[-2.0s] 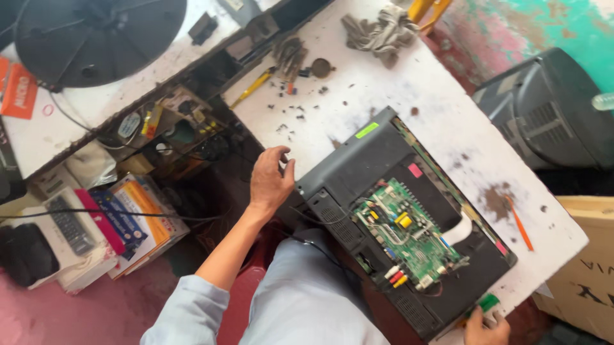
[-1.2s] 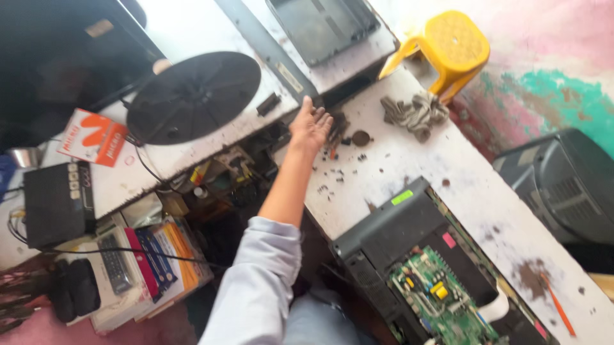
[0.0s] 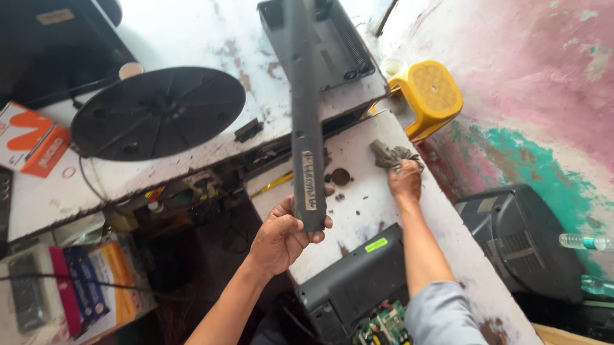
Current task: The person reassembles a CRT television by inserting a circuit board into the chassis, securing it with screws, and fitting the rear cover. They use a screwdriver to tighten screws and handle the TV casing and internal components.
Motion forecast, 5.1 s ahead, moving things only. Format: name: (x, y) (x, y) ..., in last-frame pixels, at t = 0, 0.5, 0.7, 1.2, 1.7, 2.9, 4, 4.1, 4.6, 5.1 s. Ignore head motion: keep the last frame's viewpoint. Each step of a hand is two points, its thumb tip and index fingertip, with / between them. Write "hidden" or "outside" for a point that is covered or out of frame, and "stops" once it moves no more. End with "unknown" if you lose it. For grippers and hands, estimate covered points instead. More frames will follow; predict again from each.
long black plastic cover strip with label: (305, 110) (436, 236) outside outside outside outside outside outside outside (485, 302)
crumpled grey cleaning rag: (396, 156) outside outside hidden hidden outside hidden hidden hidden hidden
left hand: (299, 225)/(315, 191) (336, 280)/(355, 265) outside outside outside outside outside/(230, 335) outside/(260, 320) (369, 288)/(357, 315) (401, 206)/(392, 204)
right hand: (387, 165)/(399, 158) outside/(345, 333) outside outside outside outside (395, 214)/(404, 192) (416, 258)/(425, 229) outside outside

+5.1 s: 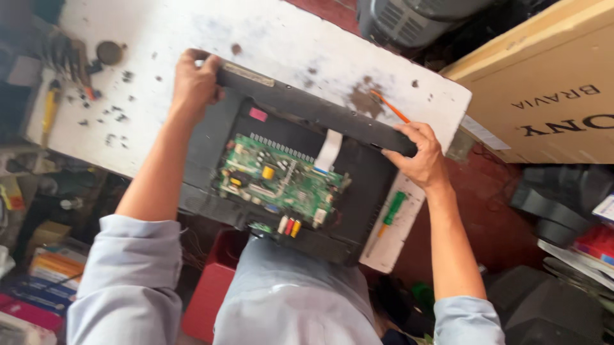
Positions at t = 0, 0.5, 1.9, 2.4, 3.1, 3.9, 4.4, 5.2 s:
long black plastic cover strip with label: (305, 103) (300, 95) (301, 106) (301, 105) (296, 104) stops
left hand: (219, 59)/(217, 62) (224, 54)/(219, 48) (219, 69)/(226, 60) (230, 67)/(227, 62) (224, 81)/(220, 61) (221, 72)/(217, 56) (210, 69)/(209, 56) (213, 75)/(212, 58)
right hand: (384, 156)/(397, 130) (375, 143)/(385, 122) (376, 150)/(380, 129) (373, 147)/(379, 129) (396, 150)/(402, 136) (361, 122)/(367, 115) (257, 99)/(256, 79) (256, 99)/(256, 78)

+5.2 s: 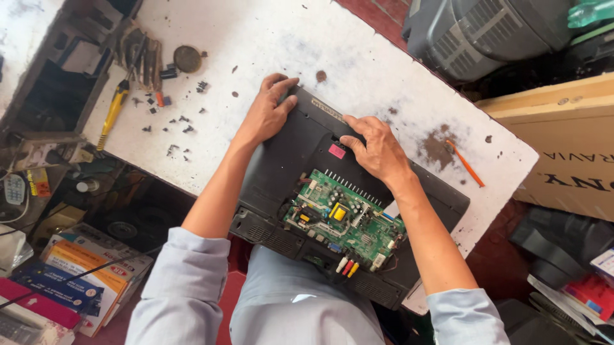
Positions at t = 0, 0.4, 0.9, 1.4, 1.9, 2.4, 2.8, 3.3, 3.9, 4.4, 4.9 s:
long black plastic cover strip with label: (379, 149) (383, 147) (381, 149) (381, 154) (382, 154) (373, 144) (372, 146) (369, 146) (380, 146) (393, 146) (392, 144)
left hand: (296, 102)/(296, 81) (293, 107)/(286, 87) (286, 108)/(287, 86) (286, 102)/(287, 90) (301, 105)/(295, 90) (322, 112)/(318, 98) (341, 126)/(336, 108) (347, 132)/(348, 114) (396, 162)/(389, 144) (404, 170)/(404, 142) (405, 169)/(406, 141)
right hand: (342, 140)/(345, 117) (330, 131)/(331, 107) (321, 129)/(327, 105) (323, 130)/(324, 109) (321, 129)/(322, 110) (424, 168)/(432, 156) (452, 207)/(461, 195) (449, 203)/(458, 194) (444, 195)/(457, 187) (450, 205)/(466, 187) (454, 204)/(464, 185)

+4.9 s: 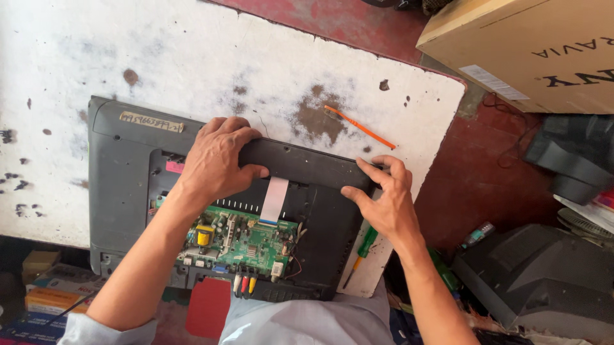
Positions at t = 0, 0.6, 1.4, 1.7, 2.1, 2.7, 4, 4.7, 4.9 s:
long black plastic cover strip with label: (240, 147) (241, 145) (226, 144) (226, 142) (226, 133) (232, 135) (232, 158) (245, 156) (253, 159)
left hand: (264, 173)/(257, 136) (290, 171)/(268, 133) (277, 182)/(274, 141) (281, 172)/(275, 141) (285, 154)/(275, 141) (292, 142)/(281, 136) (279, 180)/(278, 147) (268, 189)/(262, 145) (254, 186)/(246, 144)
right hand: (344, 192)/(359, 162) (348, 184)/(380, 158) (365, 184)/(372, 164) (371, 189)/(378, 164) (383, 183)/(380, 165) (378, 170)/(375, 158) (362, 195)/(374, 175) (362, 200)/(375, 175) (364, 200)/(376, 175)

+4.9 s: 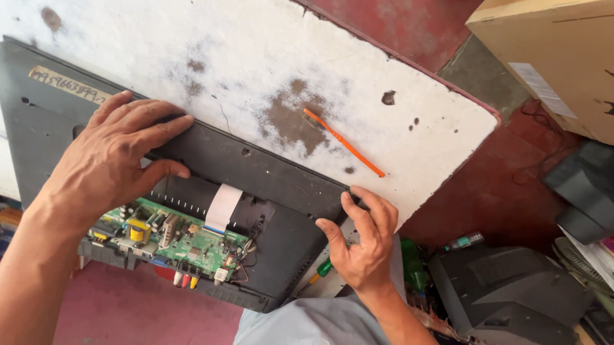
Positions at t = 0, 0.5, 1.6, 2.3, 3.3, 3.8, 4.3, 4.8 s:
long black plastic cover strip with label: (187, 142) (183, 133) (170, 153) (173, 154) (192, 163) (176, 168) (179, 174) (153, 176)
left hand: (185, 173)/(186, 118) (181, 169)/(187, 121) (85, 135)/outside (83, 136)/(14, 64) unknown
right hand: (319, 221)/(343, 195) (316, 217)/(338, 189) (319, 227)/(335, 200) (322, 225)/(342, 198) (328, 217)/(341, 193) (317, 227)/(336, 197) (324, 218)/(338, 191) (329, 272)/(359, 266)

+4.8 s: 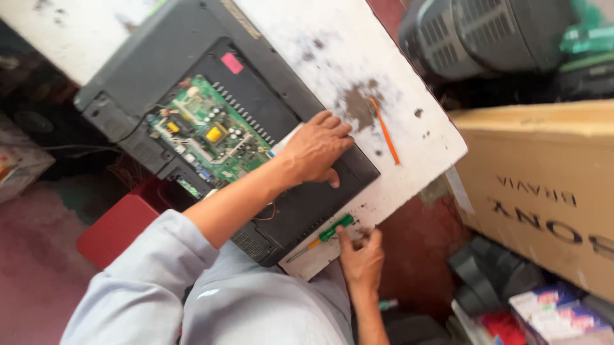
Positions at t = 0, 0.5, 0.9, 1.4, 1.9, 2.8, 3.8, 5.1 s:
green-handled screwdriver: (325, 235) (398, 249) (196, 49) outside outside (129, 76) (306, 245) (388, 220)
small screw: hidden hidden hidden hidden hidden hidden (262, 175) (356, 183)
left hand: (333, 187)/(346, 143) (339, 167)/(341, 128) (72, 76)/(71, 64) (24, 108)/(33, 101) (51, 43)/(60, 21) (146, 56)/(171, 64) (266, 163)/(274, 167) (296, 192)/(310, 197)
right hand: (342, 225)/(362, 228) (388, 223)/(388, 224) (193, 57)/(201, 46) outside outside (141, 75)/(121, 48) (303, 257)/(340, 260) (379, 218)/(416, 231)

